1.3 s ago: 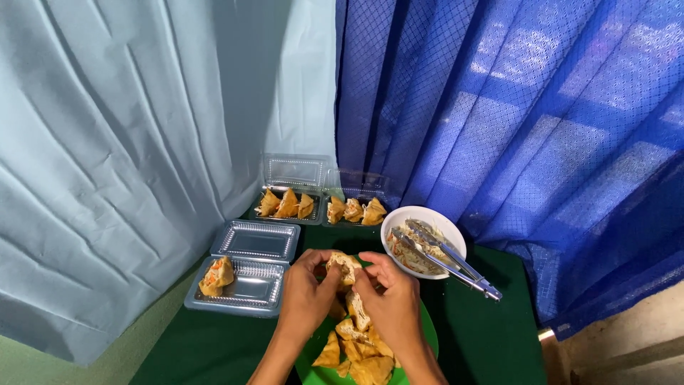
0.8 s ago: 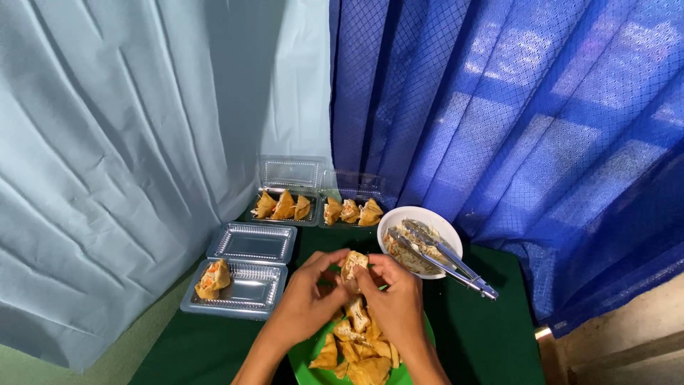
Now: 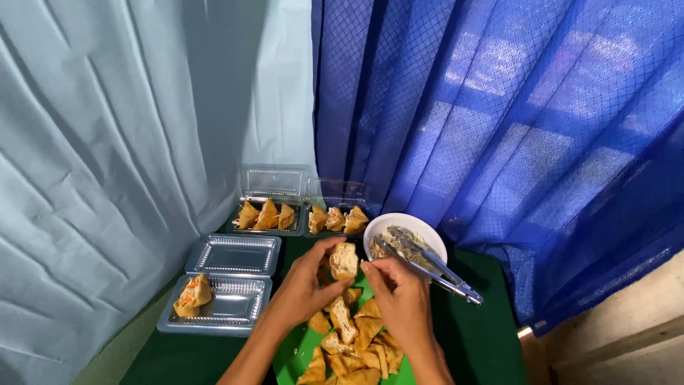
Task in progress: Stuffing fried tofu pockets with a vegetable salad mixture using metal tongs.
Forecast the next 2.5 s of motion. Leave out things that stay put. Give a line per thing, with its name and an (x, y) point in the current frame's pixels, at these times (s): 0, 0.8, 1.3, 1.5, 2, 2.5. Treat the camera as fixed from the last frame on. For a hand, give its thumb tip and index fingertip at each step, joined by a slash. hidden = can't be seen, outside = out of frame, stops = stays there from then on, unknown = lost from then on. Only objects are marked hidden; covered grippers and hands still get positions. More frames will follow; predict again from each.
fried tofu pocket: (343, 261) (353, 235) (351, 240) (348, 239) stops
metal tongs: (429, 263) (431, 241) (430, 209) (431, 210) (443, 208) (432, 207)
left hand: (351, 279)/(348, 238) (359, 251)/(355, 215) (359, 256)/(354, 219) (356, 255)/(351, 219) (353, 252)/(347, 217) (352, 250)/(348, 216)
right hand: (364, 268)/(366, 273) (446, 252)/(460, 226) (427, 207)/(442, 194) (432, 204)/(449, 194) (446, 202)/(459, 195) (438, 199)/(448, 198)

